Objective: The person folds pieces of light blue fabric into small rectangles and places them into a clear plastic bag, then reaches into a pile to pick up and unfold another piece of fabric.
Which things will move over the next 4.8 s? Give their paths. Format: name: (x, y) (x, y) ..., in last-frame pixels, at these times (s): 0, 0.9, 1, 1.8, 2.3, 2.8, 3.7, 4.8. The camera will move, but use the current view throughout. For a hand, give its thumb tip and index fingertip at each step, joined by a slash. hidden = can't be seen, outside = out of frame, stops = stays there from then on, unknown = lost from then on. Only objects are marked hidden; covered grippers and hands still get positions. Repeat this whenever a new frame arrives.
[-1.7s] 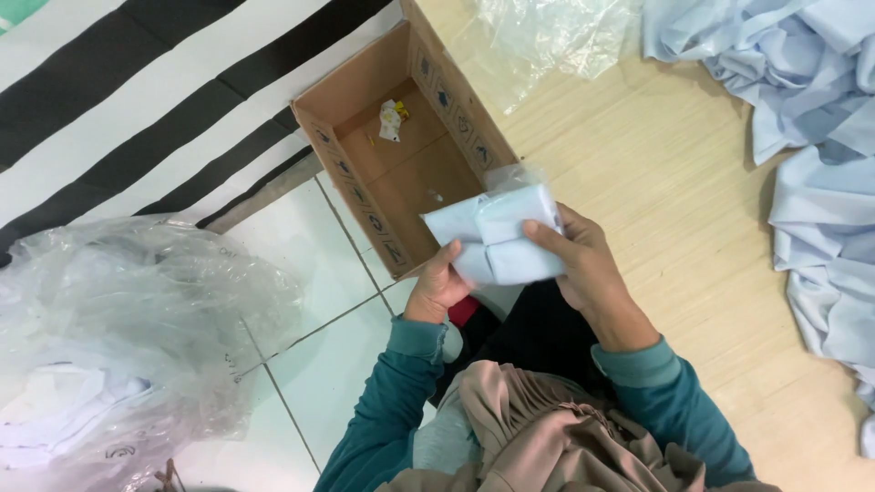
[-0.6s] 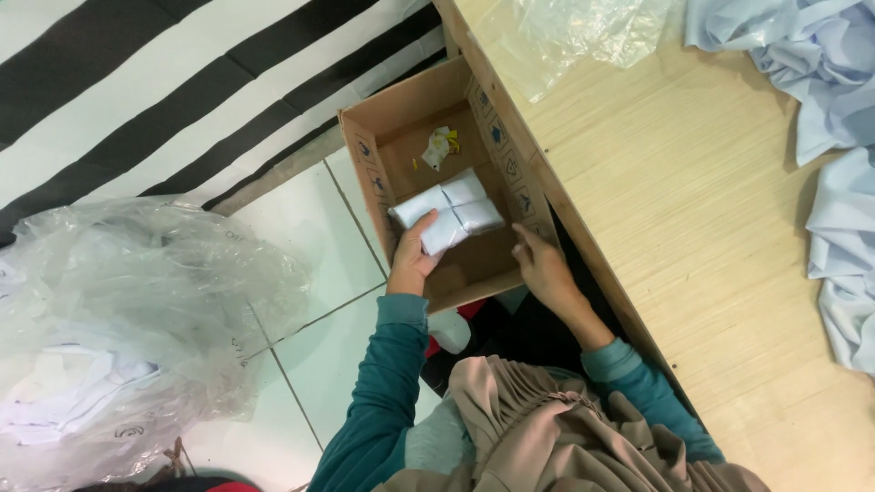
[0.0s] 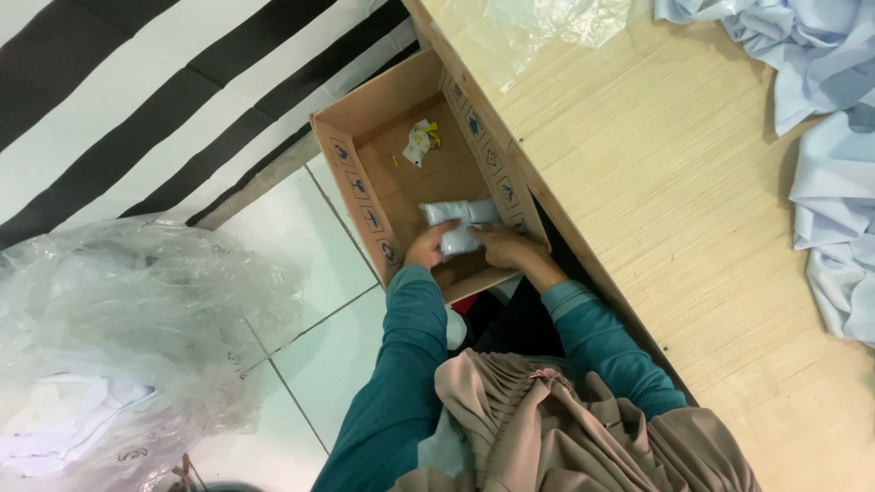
clear plastic bag of folded fabric: (461, 225) (483, 247) (482, 257) (516, 256) stops
left hand: (470, 215)/(449, 225) (492, 261)/(453, 263) (484, 262)/(457, 263) outside outside outside outside outside
right hand: (498, 245)/(471, 226) (574, 313)/(552, 295) (660, 356)/(633, 333) outside outside outside outside outside

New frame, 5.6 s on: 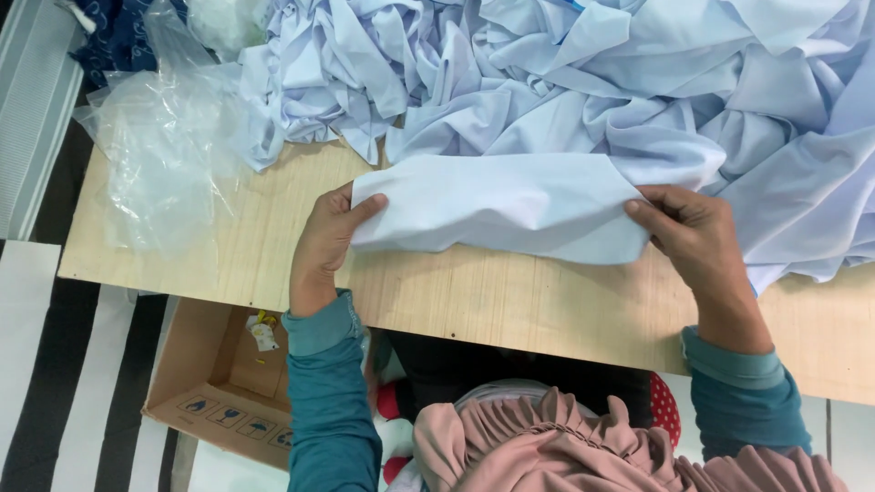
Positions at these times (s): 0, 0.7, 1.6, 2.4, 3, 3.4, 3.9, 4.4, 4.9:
light blue fabric piece: (499, 205) (583, 267) (553, 301) (585, 308) (587, 301) (584, 296) (581, 297) (564, 296) (569, 308)
left hand: (382, 197)/(388, 184) (440, 282)/(462, 278) (445, 348)/(459, 347) (466, 358)/(488, 350) (471, 339)/(477, 331) (467, 312)/(464, 304) (458, 290)/(457, 267) (454, 243)/(452, 236) (438, 274)/(454, 267)
right hand: (632, 206)/(627, 197) (736, 309)/(731, 319) (677, 363)/(672, 343) (746, 326)/(766, 305) (662, 370)/(667, 367) (670, 332)/(675, 321) (675, 311)/(680, 297) (678, 275)/(678, 273) (697, 302)/(693, 292)

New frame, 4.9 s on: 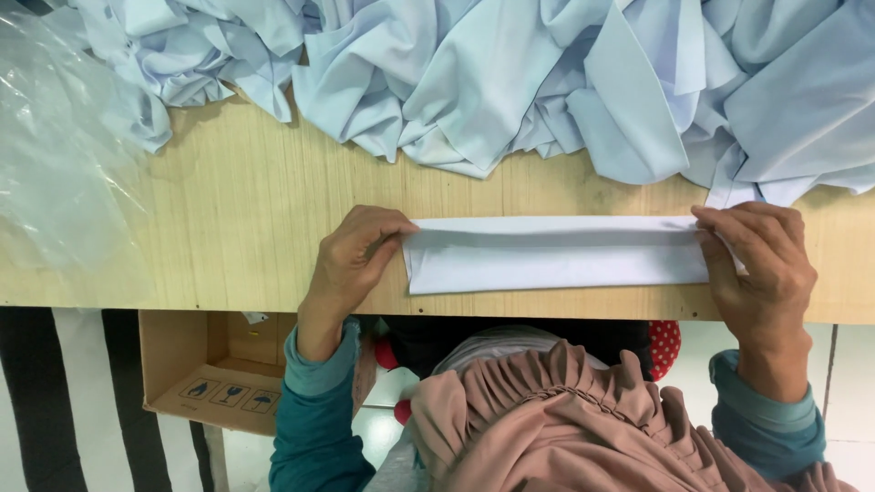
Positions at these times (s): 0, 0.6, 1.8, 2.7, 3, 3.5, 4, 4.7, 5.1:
light blue fabric piece: (554, 253) (558, 251) (556, 242) (575, 237) (582, 238) (574, 242) (576, 239) (525, 238) (519, 236)
left hand: (397, 237)/(412, 228) (408, 267)/(426, 257) (601, 267)/(633, 260) (638, 267)/(652, 214) (642, 272)/(669, 222) (634, 272)/(663, 226) (646, 267)/(675, 226) (637, 270)/(635, 241) (636, 273)/(636, 240)
right hand: (707, 222)/(703, 212) (702, 228)/(690, 232) (694, 216)/(677, 215) (692, 230)/(674, 233) (709, 240)/(690, 239) (735, 218)/(771, 214) (737, 212)/(754, 229) (653, 224)/(671, 194) (645, 214)/(657, 166)

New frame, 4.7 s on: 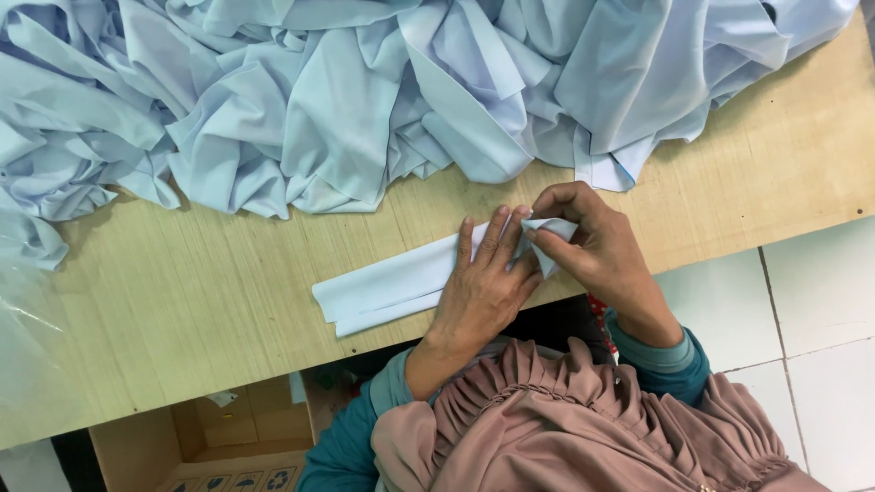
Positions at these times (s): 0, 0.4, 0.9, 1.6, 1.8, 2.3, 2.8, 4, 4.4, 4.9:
light blue fabric piece: (437, 273) (432, 273) (430, 273) (432, 272) (435, 272) (434, 271) (430, 274) (413, 276) stops
left hand: (546, 274)/(538, 248) (545, 277)/(538, 247) (496, 258)/(509, 218) (503, 251)/(518, 231) (506, 251)/(515, 231) (509, 252)/(504, 229) (517, 259)/(505, 229) (486, 240)/(488, 222) (477, 235)/(479, 228) (488, 260)/(486, 230)
right hand: (537, 235)/(543, 205) (527, 228)/(524, 185) (535, 232)/(524, 182) (550, 243)/(535, 195) (556, 240)/(571, 194) (532, 262)/(575, 245) (529, 264)/(559, 254) (511, 282)/(498, 267) (510, 283)/(496, 267) (507, 276)/(516, 247)

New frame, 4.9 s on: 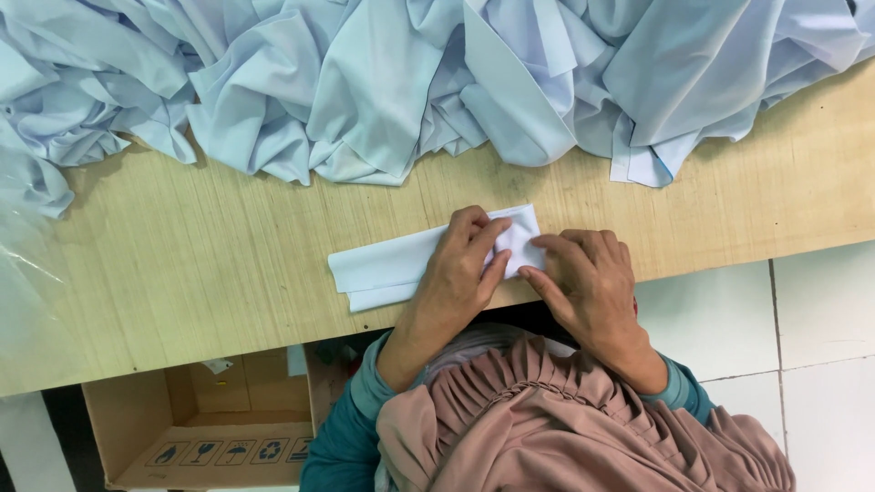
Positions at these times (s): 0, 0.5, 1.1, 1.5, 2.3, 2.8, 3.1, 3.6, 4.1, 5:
light blue fabric piece: (428, 260) (425, 261) (415, 265) (408, 267) (407, 268) (407, 272) (408, 276) (418, 277) stops
left hand: (506, 251)/(507, 221) (499, 249)/(501, 216) (461, 240)/(481, 204) (475, 232)/(463, 194) (455, 226)/(460, 194) (424, 253)/(418, 224) (405, 271)/(407, 247) (402, 273)/(401, 250) (392, 288)/(371, 262) (387, 296)/(369, 269)
right hand: (524, 269)/(535, 241) (503, 271)/(542, 248) (504, 274)/(504, 253) (504, 275)/(484, 260) (473, 271)/(466, 263) (464, 282)/(446, 271) (460, 284)/(437, 264) (461, 287)/(448, 260) (468, 275)/(401, 267) (473, 262)/(406, 264)

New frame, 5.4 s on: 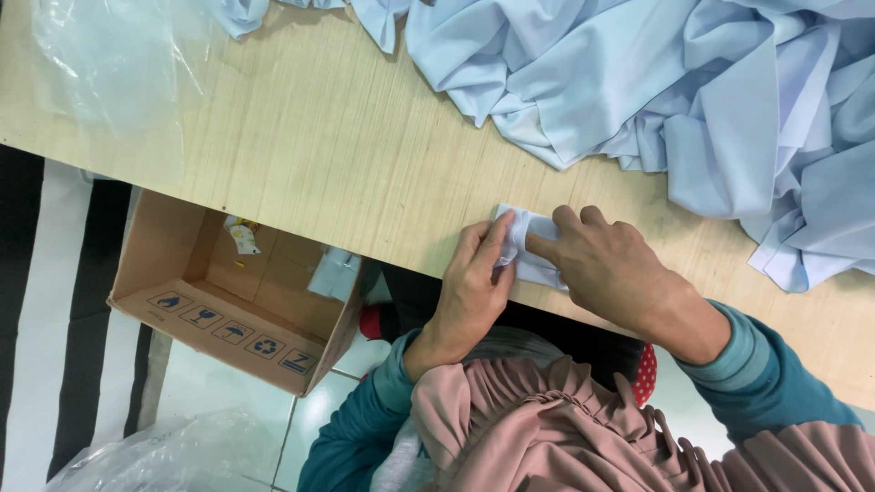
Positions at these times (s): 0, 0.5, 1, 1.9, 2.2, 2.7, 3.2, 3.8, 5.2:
light blue fabric piece: (529, 247) (528, 247) (536, 246) (534, 246) (535, 246) (544, 248) (561, 246) (561, 246) (587, 254)
left hand: (510, 256)/(510, 210) (495, 247)/(499, 211) (511, 247)/(527, 223) (523, 247)/(520, 226) (519, 249)/(523, 226) (528, 246)/(539, 210) (537, 252)/(559, 223) (540, 260)/(564, 238) (556, 249)/(575, 213)
right hand: (577, 274)/(538, 242) (573, 276)/(536, 247) (571, 273)/(534, 251) (566, 278)/(536, 246) (561, 275)/(532, 245) (557, 273)/(536, 248) (564, 269)/(564, 231) (574, 243)/(556, 227) (576, 257)/(621, 211)

